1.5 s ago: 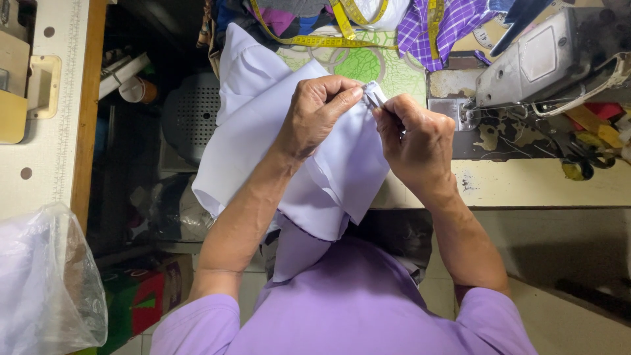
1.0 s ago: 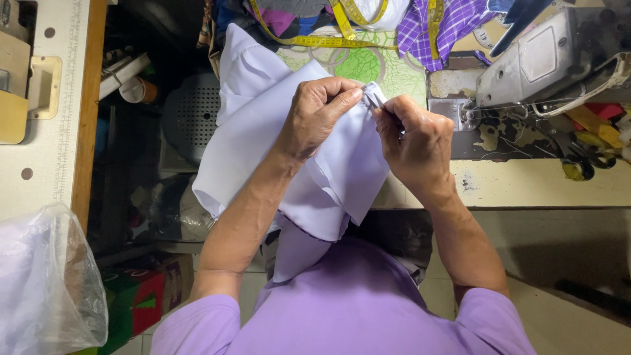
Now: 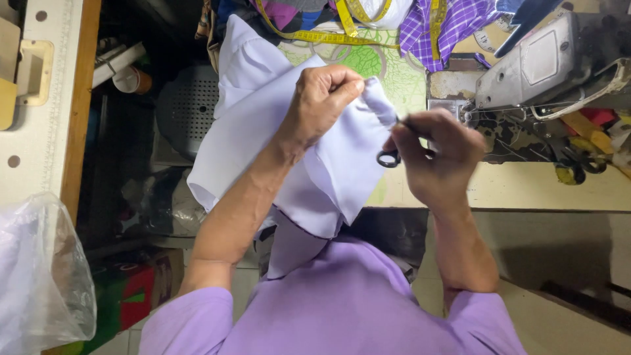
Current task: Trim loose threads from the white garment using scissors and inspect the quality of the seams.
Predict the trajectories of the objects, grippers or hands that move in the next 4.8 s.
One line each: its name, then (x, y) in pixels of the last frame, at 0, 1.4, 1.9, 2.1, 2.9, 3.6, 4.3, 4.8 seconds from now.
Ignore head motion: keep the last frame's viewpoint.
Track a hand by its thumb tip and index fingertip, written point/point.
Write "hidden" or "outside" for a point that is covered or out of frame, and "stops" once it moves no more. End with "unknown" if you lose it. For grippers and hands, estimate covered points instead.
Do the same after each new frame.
small black-handled scissors: (399, 144) (412, 116) (397, 120) (397, 120) (419, 159) (456, 156) stops
left hand: (361, 85)/(362, 97) (369, 97)/(369, 109) (373, 105)/(373, 116) (375, 107)/(374, 119) (368, 106)/(365, 121) (372, 110)/(365, 128) (339, 94)/(335, 103) (372, 102)/(364, 111)
right hand: (391, 125)/(401, 130) (408, 101)/(401, 94) (391, 115)/(392, 124) (392, 115)/(391, 125) (407, 123)/(403, 134) (382, 115)/(384, 118) (399, 126)/(410, 150) (376, 102)/(371, 99)

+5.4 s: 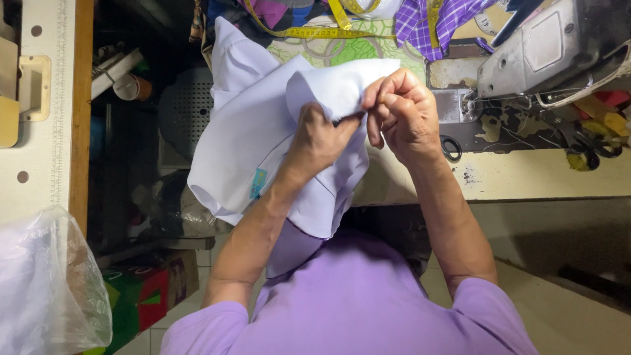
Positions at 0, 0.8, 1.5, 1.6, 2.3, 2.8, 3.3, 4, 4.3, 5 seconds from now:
small black-handled scissors: (447, 144) (447, 144) (447, 144) (447, 144) (447, 144) (447, 144) (439, 136) (431, 128) (430, 143) (386, 119)
left hand: (358, 118)/(340, 114) (348, 108)/(339, 107) (351, 68)/(350, 63) (357, 70)/(359, 62) (348, 67)/(350, 65) (348, 58)/(347, 59) (372, 58)/(370, 65) (363, 74)/(368, 72) (357, 88)/(365, 87) (361, 98)/(366, 117)
right hand: (386, 97)/(386, 100) (395, 111)/(412, 83) (391, 66)/(395, 55) (382, 66)/(383, 66) (415, 69)/(410, 76) (410, 78)/(413, 51) (382, 79)/(382, 74) (437, 121)/(435, 120) (430, 116)/(422, 127) (370, 106)/(368, 104)

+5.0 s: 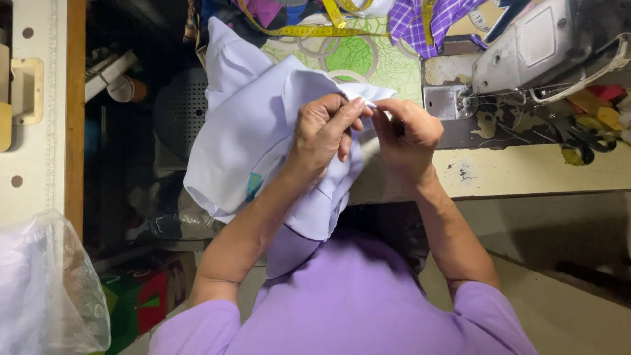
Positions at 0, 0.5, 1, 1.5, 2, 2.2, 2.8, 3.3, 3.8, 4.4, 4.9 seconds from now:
small black-handled scissors: (386, 118) (406, 119) (393, 135) (389, 124) (401, 141) (416, 147) (389, 134) (398, 144) (382, 132) (384, 131) (392, 137)
left hand: (362, 98)/(367, 117) (367, 85)/(374, 105) (372, 97)/(375, 112) (370, 101)/(369, 119) (389, 101)/(387, 122) (365, 92)/(362, 116) (367, 99)/(367, 116) (359, 92)/(359, 113) (360, 98)/(357, 116) (357, 94)/(354, 117) (351, 92)/(348, 116)
right hand: (371, 106)/(368, 104) (419, 111)/(399, 119) (379, 110)/(378, 114) (383, 105)/(376, 117) (399, 111)/(388, 125) (412, 116)/(405, 132) (375, 106)/(372, 117) (391, 109)/(385, 128) (369, 102)/(366, 115) (372, 105)/(372, 117) (380, 97)/(375, 116)

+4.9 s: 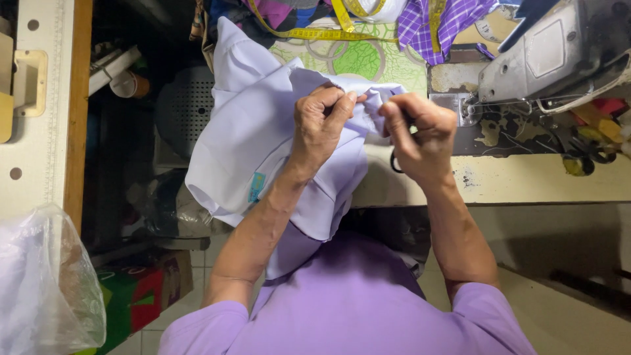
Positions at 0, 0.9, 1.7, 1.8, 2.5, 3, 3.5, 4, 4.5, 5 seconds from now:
white garment: (281, 148) (283, 155) (288, 158) (289, 155) (291, 140) (294, 154) (289, 157) (281, 162) (291, 150) (295, 152)
small black-handled scissors: (396, 140) (414, 70) (401, 69) (405, 75) (405, 97) (405, 110) (390, 108) (370, 72) (405, 70) (412, 38)
left hand: (357, 94)/(353, 118) (320, 71)/(324, 78) (314, 60)/(329, 49) (329, 72)/(337, 37) outside (333, 48)/(328, 43) (335, 42)/(331, 38) (307, 20)/(338, 4) (343, 63)/outside (334, 43)/(317, 35)
right hand: (386, 100)/(380, 119) (389, 57)/(390, 71) (366, 65)/(361, 66) (374, 69)/(365, 64) (405, 87)/(420, 117) (367, 52)/(375, 57) (394, 51)/(398, 71) (343, 48)/(343, 34) (375, 47)/(367, 45) (382, 5)/(395, 16)

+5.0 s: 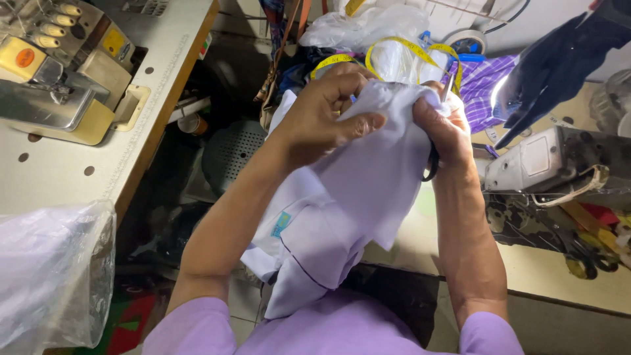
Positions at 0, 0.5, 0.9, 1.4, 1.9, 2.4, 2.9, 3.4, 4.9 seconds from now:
white garment: (335, 192) (315, 197) stops
small black-handled scissors: (438, 128) (409, 157) (389, 157) (381, 143) (380, 143) (381, 145) (381, 157) (379, 158) (379, 148)
left hand: (382, 121)/(371, 114) (354, 113)/(345, 131) (357, 118)/(353, 136) (358, 129)/(364, 131) (360, 129)/(365, 127) (361, 134)/(367, 134) (365, 142)/(370, 138) (369, 142)/(367, 137) (361, 133)/(364, 139)
right hand: (419, 104)/(427, 112) (413, 122)/(404, 131) (386, 140)/(385, 149) (377, 140)/(380, 150) (375, 142)/(381, 153) (375, 143)/(379, 154) (376, 141)/(377, 154) (372, 146)/(376, 154) (375, 148)/(378, 156)

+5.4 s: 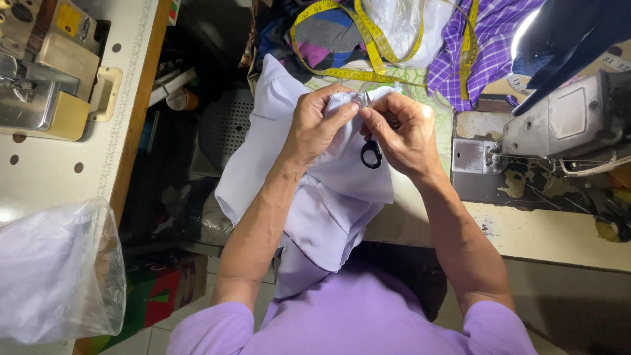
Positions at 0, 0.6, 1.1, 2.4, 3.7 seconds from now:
small black-handled scissors: (370, 131) (378, 129) (426, 136) (440, 151) (440, 151)
left hand: (360, 104)/(360, 106) (373, 94)/(375, 89) (354, 82)/(354, 78) (372, 111)/(369, 119) (344, 101)/(342, 105)
right hand: (362, 109)/(364, 123) (378, 112)/(380, 123) (426, 103)/(428, 120) (378, 114)/(381, 123) (448, 79)/(446, 81)

